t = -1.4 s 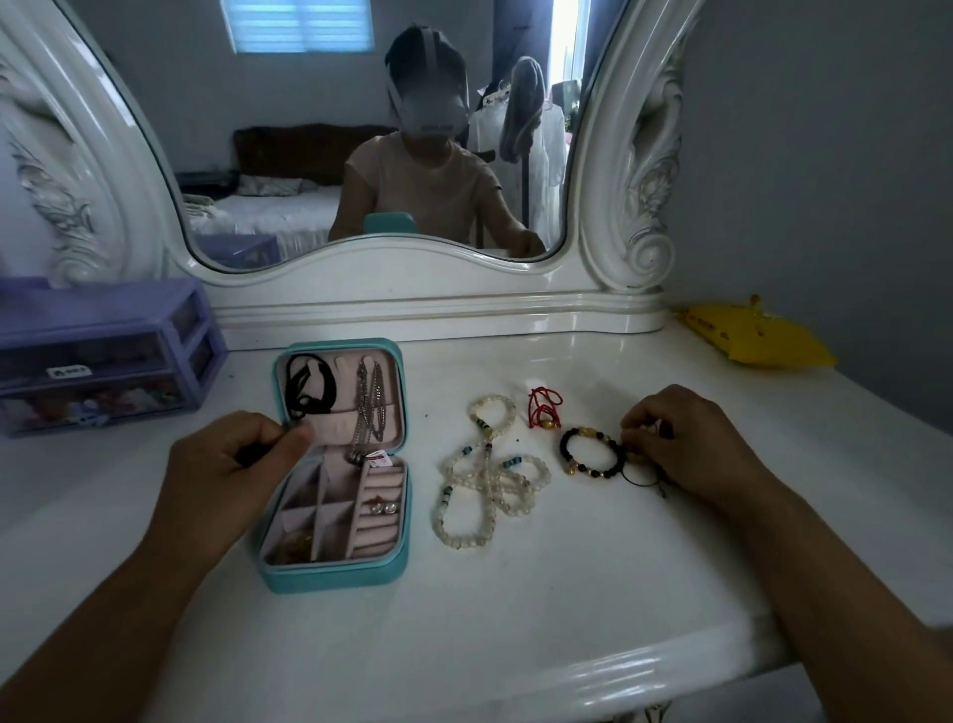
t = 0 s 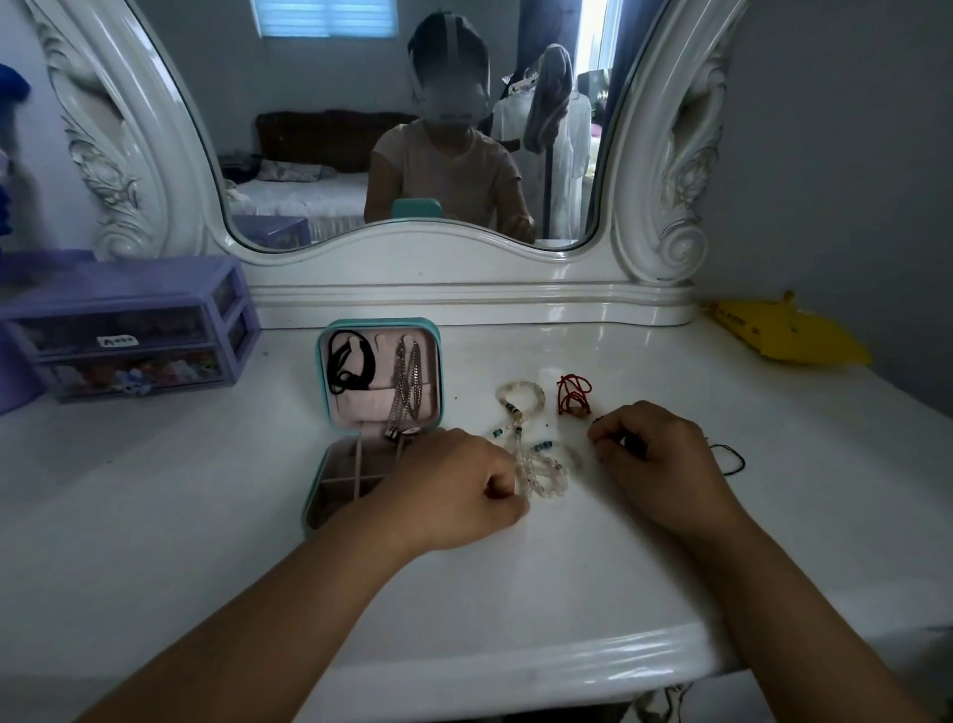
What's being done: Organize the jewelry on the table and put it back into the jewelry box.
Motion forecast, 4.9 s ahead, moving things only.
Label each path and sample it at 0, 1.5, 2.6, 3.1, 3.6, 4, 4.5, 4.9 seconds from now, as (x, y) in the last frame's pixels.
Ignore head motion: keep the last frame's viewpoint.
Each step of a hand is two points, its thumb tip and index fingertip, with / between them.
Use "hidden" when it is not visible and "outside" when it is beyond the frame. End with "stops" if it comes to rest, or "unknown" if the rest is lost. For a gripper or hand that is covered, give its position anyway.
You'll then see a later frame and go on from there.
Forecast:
white bead strand with teal beads: (530, 447) (519, 421) (488, 498) (479, 482) (481, 482) (477, 487) (483, 498) (483, 499)
red cord bracelet: (573, 395) (567, 394) (555, 437) (537, 450) (526, 457) (526, 458) stops
left hand: (527, 495)/(499, 500) (531, 434)/(529, 423) (506, 430)/(523, 414) (484, 390)/(491, 383) (478, 406)/(492, 391) (470, 476)/(501, 463) (484, 501)/(488, 479) (500, 469)/(489, 458)
right hand: (605, 443)/(589, 438) (584, 400)/(560, 387) (559, 443)/(544, 433) (532, 464)/(526, 440) (540, 449)/(529, 424) (541, 444)/(529, 428) (524, 436)/(511, 427) (512, 424)/(496, 409)

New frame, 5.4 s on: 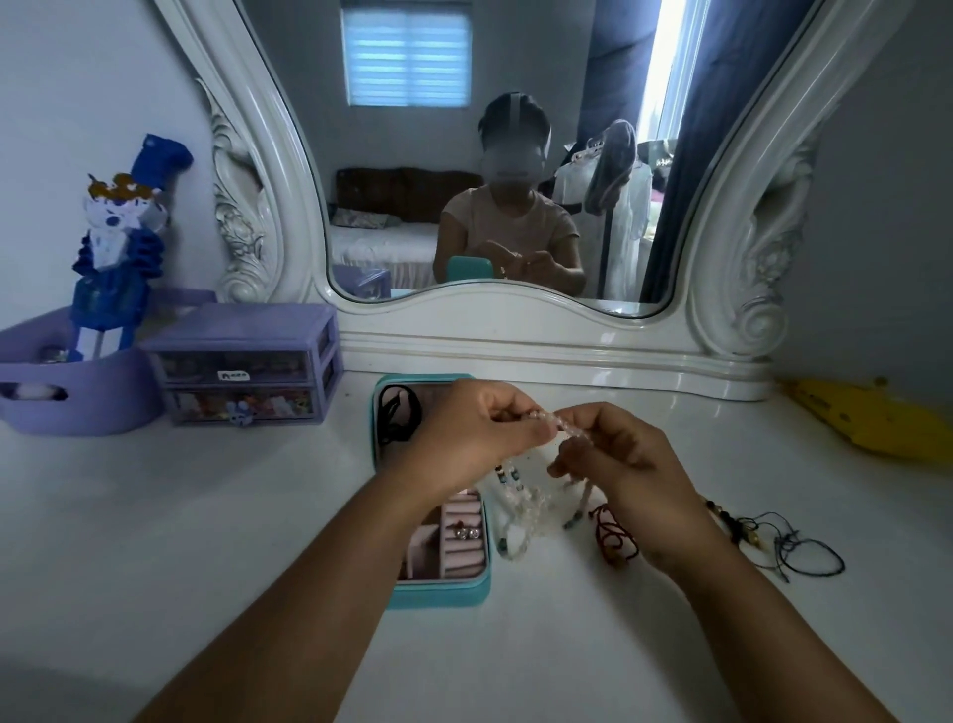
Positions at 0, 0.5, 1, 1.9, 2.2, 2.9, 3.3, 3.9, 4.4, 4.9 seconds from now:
white bead strand with teal beads: (536, 480) (484, 451) (512, 481) (462, 452) (498, 492) (446, 450) (410, 470) (406, 489) (417, 496) (419, 510)
left hand: (559, 429)/(551, 435) (435, 378)/(437, 394) (521, 492)/(528, 476) (492, 483)/(499, 408) (518, 542)/(518, 532) (436, 463)/(437, 455) (402, 484)/(406, 471) (391, 505)/(418, 482) (403, 502)/(411, 485) (435, 555)/(435, 492)
right hand: (561, 448)/(547, 429) (526, 465)/(540, 476) (518, 468)/(506, 460) (511, 480)/(498, 478) (511, 487)/(505, 456) (460, 468)/(450, 433) (425, 483)/(409, 457) (423, 505)/(401, 476) (427, 512)/(428, 512) (443, 512)/(441, 502)

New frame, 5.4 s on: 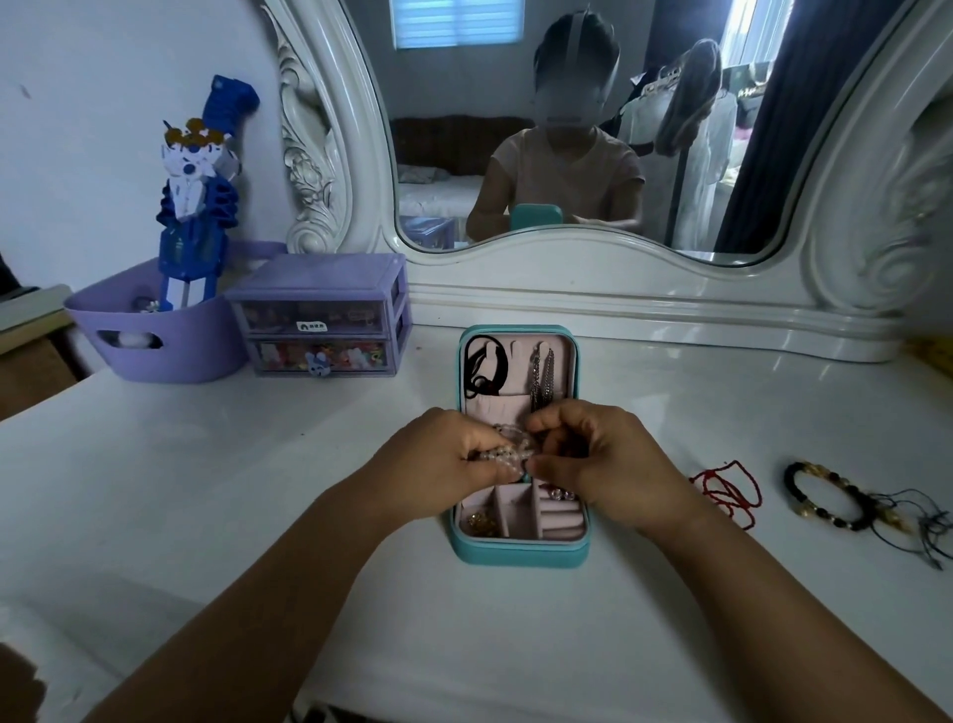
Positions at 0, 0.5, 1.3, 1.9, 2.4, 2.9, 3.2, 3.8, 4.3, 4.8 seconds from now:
red cord bracelet: (727, 493) (727, 493) (727, 493) (727, 493) (727, 493) (724, 487) (675, 430) (505, 493) (516, 499) (506, 494)
left hand: (520, 476)/(528, 459) (499, 463)/(499, 450) (493, 462)/(496, 461) (514, 453)/(529, 451) (518, 465)/(517, 461) (499, 424)/(504, 440) (476, 425)/(481, 443) (490, 454)/(498, 462) (466, 439)/(479, 424) (462, 442)/(473, 461)
right hand: (527, 465)/(518, 438) (586, 415)/(569, 399) (509, 469)/(505, 469) (521, 480)/(514, 466) (729, 461)/(727, 456) (706, 509)/(723, 514) (665, 441)/(669, 442) (507, 489)/(517, 502) (530, 463)/(529, 447) (504, 496)/(505, 501)

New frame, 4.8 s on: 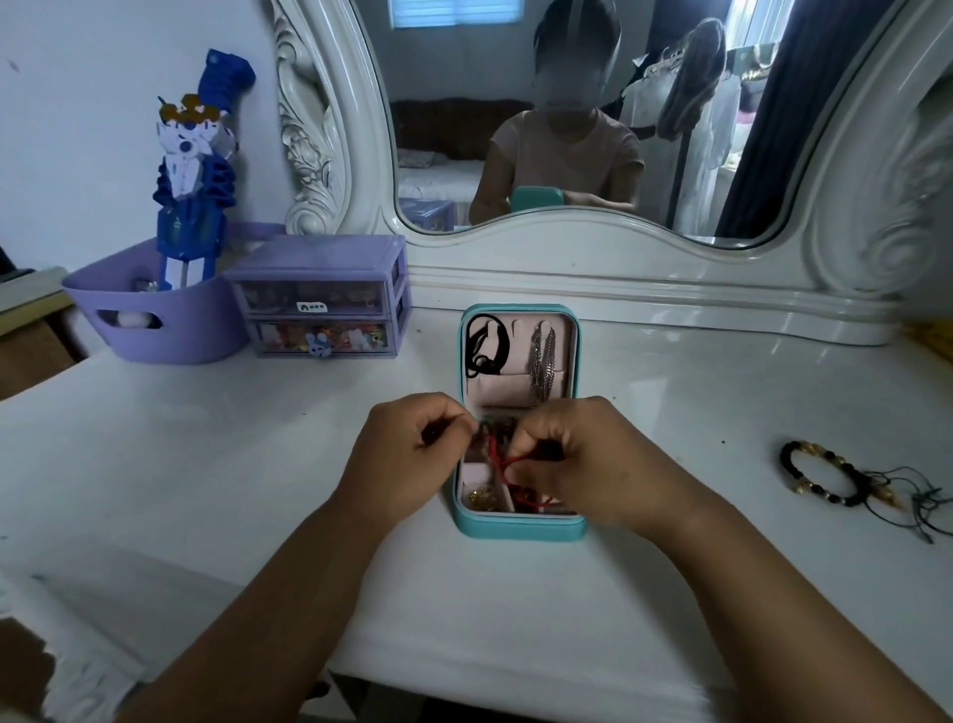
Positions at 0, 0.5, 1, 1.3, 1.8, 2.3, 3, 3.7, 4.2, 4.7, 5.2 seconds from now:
red cord bracelet: (508, 470) (538, 504) (543, 469) (537, 467) (528, 473) (501, 468) stops
black and gold bead bracelet: (825, 473) (825, 473) (825, 473) (825, 473) (825, 473) (825, 473) (830, 469) (831, 415) (947, 457) outside outside
thin black cord bracelet: (911, 502) (911, 502) (911, 502) (911, 502) (911, 502) (911, 502) (912, 505) outside outside outside outside
left hand: (464, 420)/(474, 438) (530, 482)/(523, 468) (557, 482)/(525, 483) (542, 469)/(525, 467) (524, 485)/(543, 499) (756, 464)/(745, 455) (835, 466)/(822, 472) (841, 401)/(839, 415) outside outside outside
right hand: (505, 472)/(507, 476) (517, 480)/(510, 487) (563, 486)/(572, 475) (645, 449)/(661, 462) (750, 457)/(767, 481) (912, 450)/(913, 471) (951, 516)/(914, 466) outside outside outside outside

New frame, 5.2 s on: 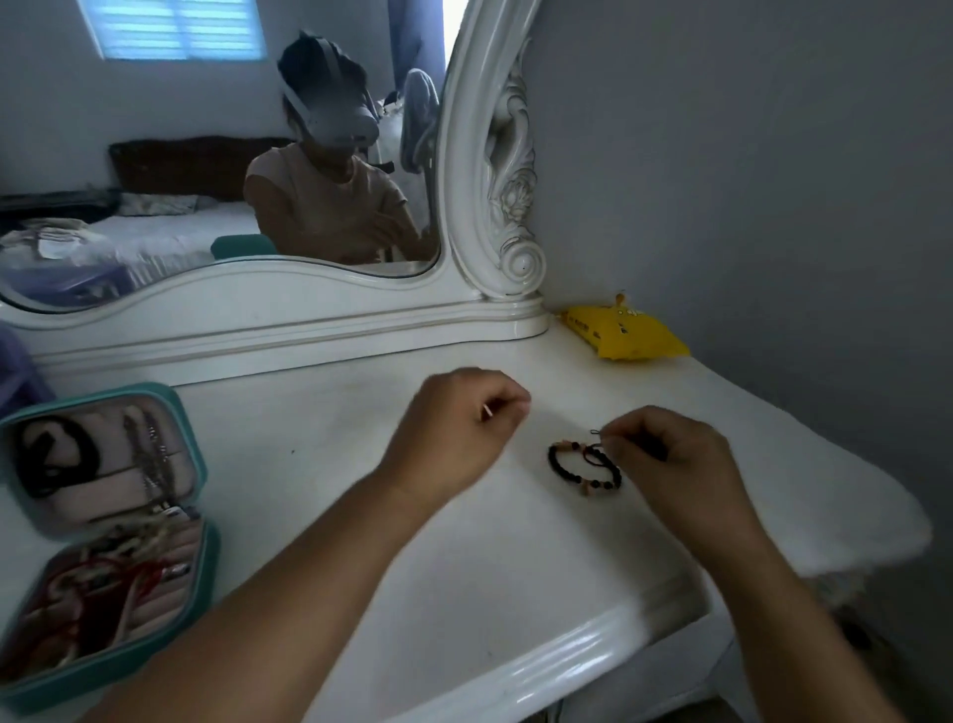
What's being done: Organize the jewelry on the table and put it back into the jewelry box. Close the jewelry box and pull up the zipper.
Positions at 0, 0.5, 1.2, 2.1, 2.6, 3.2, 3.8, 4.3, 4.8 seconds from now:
teal jewelry box: (104, 540) (104, 540) (84, 593) (115, 587) (144, 579) (136, 583) (108, 581) (103, 581) (142, 528)
left hand: (526, 402)/(534, 402) (118, 475)/(129, 476) outside/(6, 464) (40, 695)/(81, 529) (56, 710)/(104, 533) (44, 703)/(109, 541) (54, 713)/(116, 525) outside/(43, 516) (58, 606)/(42, 621)
right hand: (608, 438)/(601, 445) (229, 466)/(243, 489) (171, 428)/(155, 429) (124, 528)/(131, 489) (222, 525)/(157, 521) (214, 494)/(204, 512) (116, 663)/(161, 682) (111, 662)/(113, 484) (93, 628)/(160, 432)

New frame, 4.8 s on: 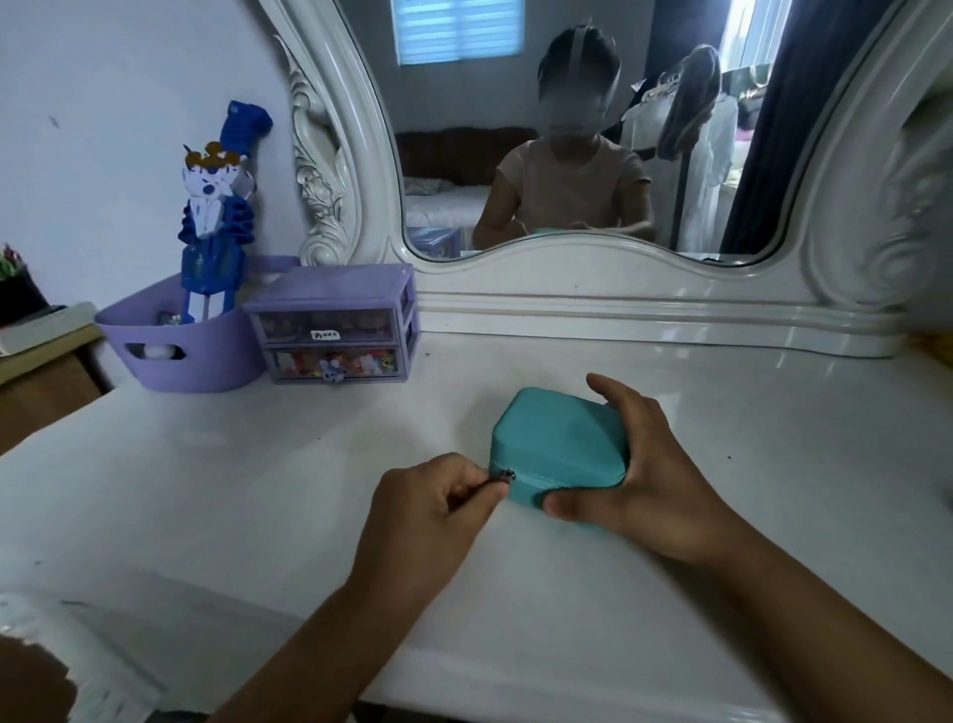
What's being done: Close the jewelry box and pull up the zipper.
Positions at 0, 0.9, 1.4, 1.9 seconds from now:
teal jewelry box: (558, 446) (577, 441) (541, 487) (559, 452)
left hand: (506, 485)/(496, 493) (500, 456)/(481, 471) (469, 433)/(458, 448) (507, 391)/(511, 367)
right hand: (546, 513)/(582, 371) (556, 467)/(616, 369) (552, 570)/(549, 399) (557, 533)/(584, 358)

